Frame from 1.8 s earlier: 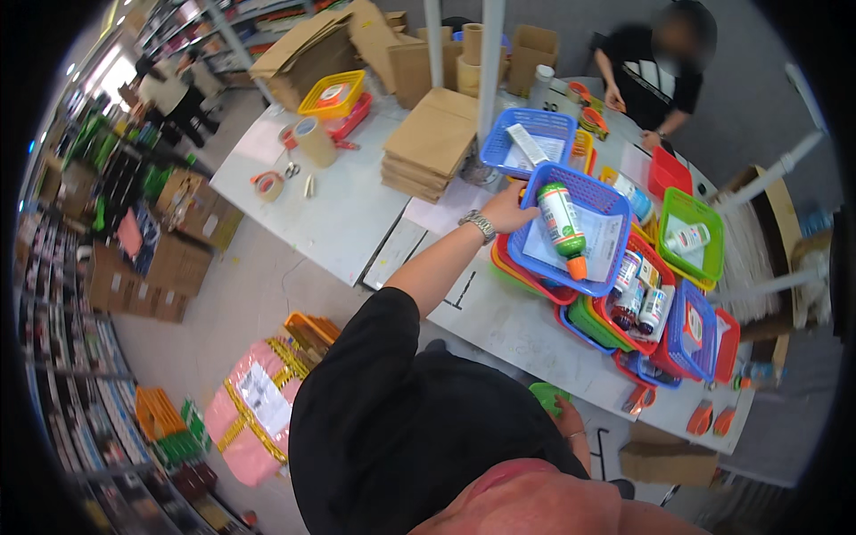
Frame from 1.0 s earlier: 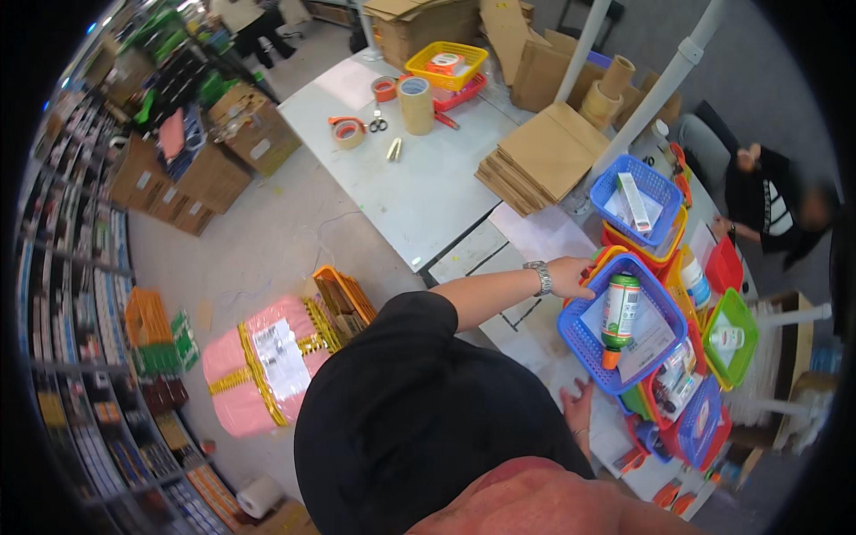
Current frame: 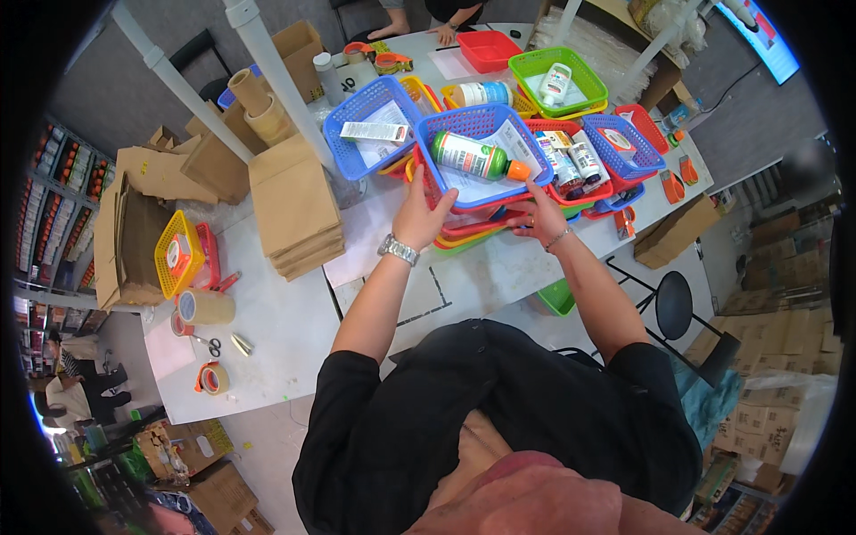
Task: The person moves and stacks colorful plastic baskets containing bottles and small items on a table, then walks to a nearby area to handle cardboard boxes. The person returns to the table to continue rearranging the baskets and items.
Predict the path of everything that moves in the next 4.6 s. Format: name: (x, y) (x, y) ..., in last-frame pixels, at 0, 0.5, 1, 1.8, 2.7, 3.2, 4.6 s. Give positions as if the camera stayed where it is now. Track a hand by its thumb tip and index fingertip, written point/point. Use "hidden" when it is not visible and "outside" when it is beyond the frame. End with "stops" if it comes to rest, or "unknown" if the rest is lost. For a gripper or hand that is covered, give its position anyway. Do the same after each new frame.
blue basket with green bottle: (483, 158) (488, 151) (507, 95) (377, 121) stops
left hand: (454, 195)/(416, 166) (494, 194)/(480, 186) (500, 103)/(478, 96) (371, 149)/(353, 151) (381, 168)/(369, 156) (323, 244)/(313, 243) (181, 299)/(177, 290)
right hand: (531, 180)/(515, 191) (532, 189)/(516, 196) (545, 227)/(534, 219) (559, 252)/(551, 242) (543, 263)/(535, 253) (560, 286)/(560, 273) (495, 371)/(508, 355)

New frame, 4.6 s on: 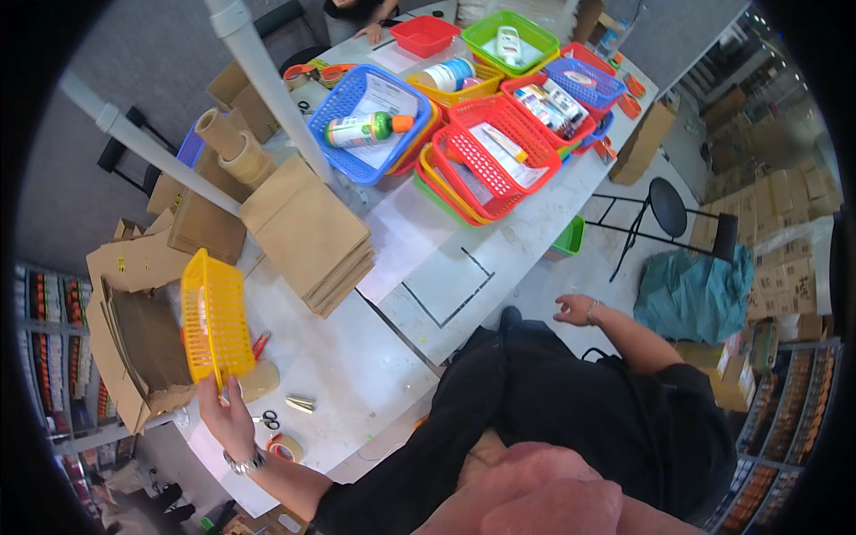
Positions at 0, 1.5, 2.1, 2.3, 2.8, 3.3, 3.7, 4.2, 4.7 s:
yellow basket with orange-and-white packet: (217, 321) (506, 38) stops
left hand: (230, 380)/(221, 373) (602, 76)/(605, 57) (750, 217)/(753, 209) (752, 216)/(755, 209) (703, 153)/(696, 138) (662, 222)/(648, 198) (597, 320)/(584, 301) (514, 313)/(503, 303) (519, 328)/(512, 325)
right hand: (555, 319)/(558, 301) (611, 231)/(608, 225) unknown

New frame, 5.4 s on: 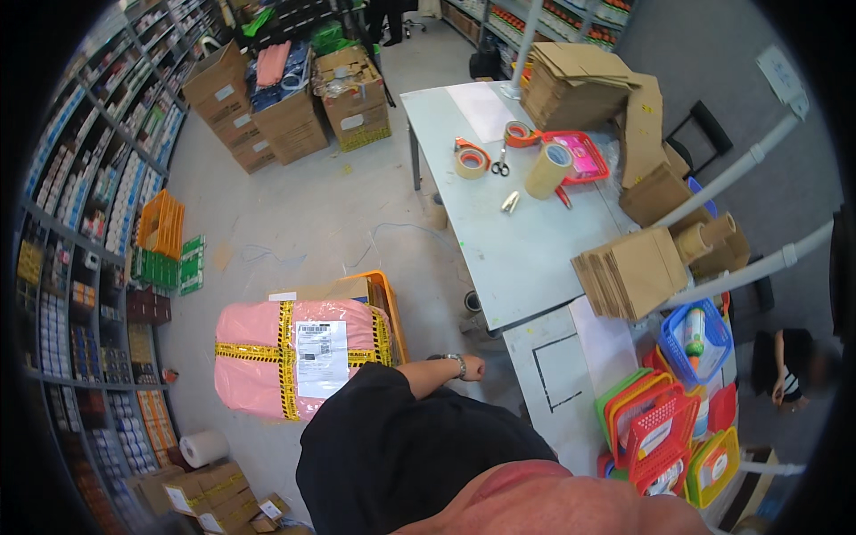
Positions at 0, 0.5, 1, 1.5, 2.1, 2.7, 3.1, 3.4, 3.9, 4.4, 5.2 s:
pink box: (579, 155) (579, 155) (579, 155) (579, 155) (589, 157) (535, 93) (476, 108) (450, 116) (439, 100) stops
orange dispenser with clear tape: (469, 160) (469, 160) (469, 160) (469, 160) (469, 160) (469, 160) (469, 160) (469, 160) (472, 168) (479, 188) (529, 259)
orange dispenser with printed tape: (519, 134) (519, 134) (519, 134) (519, 134) (519, 134) (519, 134) (519, 134) (519, 134) (519, 134) (520, 142) (516, 161)
left hand: (479, 380)/(479, 376) (468, 348)/(465, 342) (513, 238)/(506, 226) (563, 144)/(564, 131) (571, 160)/(598, 154) (513, 111)/(525, 79) (454, 123)/(466, 102) (428, 127)/(449, 112) (464, 122)/(476, 114) (511, 148)/(514, 147) (554, 140)/(558, 138)
right hand: (531, 447)/(532, 444) (533, 412)/(536, 409) (540, 397)/(541, 392) (496, 355)/(500, 356) (483, 336)/(489, 339) (490, 331)/(495, 329) (480, 287)/(487, 288) (469, 214)/(485, 216) (471, 177)/(497, 191) (481, 204)/(487, 213) (516, 279)/(510, 287)

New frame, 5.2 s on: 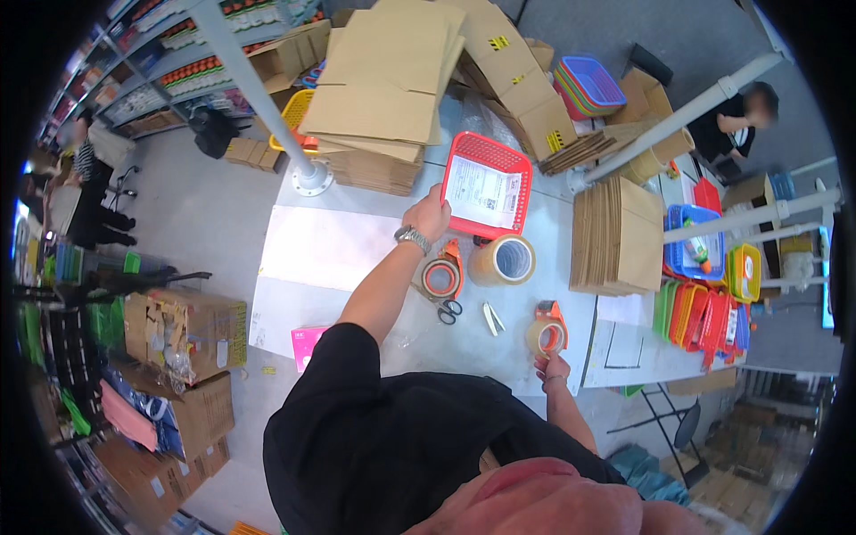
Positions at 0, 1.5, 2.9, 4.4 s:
pink box: (312, 346) (312, 346) (332, 346) (424, 342)
red basket with paper slip: (486, 186) (378, 243) (315, 248) (315, 248)
orange dispenser with clear tape: (547, 333) (550, 306) stops
left hand: (447, 205)/(439, 190) (355, 299)/(348, 289) (324, 336)/(306, 328) (296, 419)/(292, 416)
right hand: (549, 349)/(547, 353) (532, 348)/(531, 344) (502, 348)/(502, 341) (372, 407)/(378, 392)

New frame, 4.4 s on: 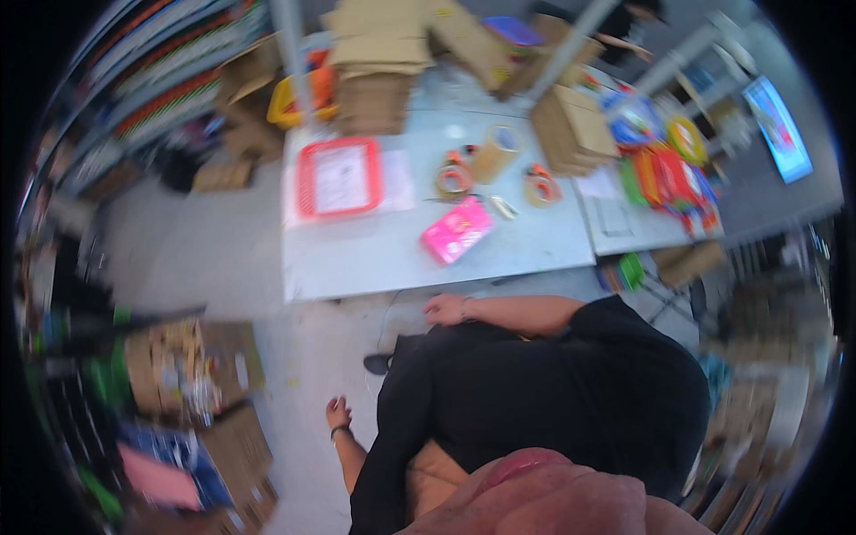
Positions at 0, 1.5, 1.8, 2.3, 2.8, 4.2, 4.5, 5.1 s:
left hand: (345, 395)/(338, 397) (329, 419)/(323, 422) (345, 458)/(345, 462) (369, 449)/(375, 452) (431, 429)/(441, 425) (206, 354)/(206, 348) (154, 348)/(163, 349) (167, 349)/(180, 350)
right hand: (428, 321)/(426, 311) (405, 309)/(403, 302) (347, 330)/(345, 324) (249, 372)/(252, 367) (296, 482)/(297, 479) (395, 486)/(398, 481) (348, 439)/(355, 431) (326, 376)/(335, 366)

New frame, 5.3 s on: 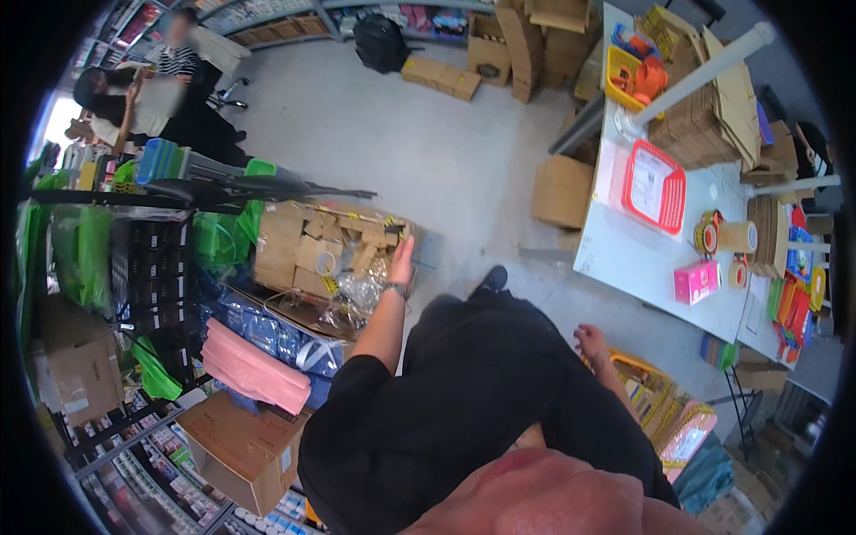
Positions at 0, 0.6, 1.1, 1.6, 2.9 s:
left hand: (408, 239)/(406, 239) (436, 223)/(422, 230) (406, 199)/(392, 211) (393, 162)/(380, 173) (395, 194)/(394, 199)
right hand: (573, 331)/(576, 326) (594, 308)/(593, 308) (577, 273)/(580, 269) (560, 278)/(567, 274) (545, 305)/(551, 304)

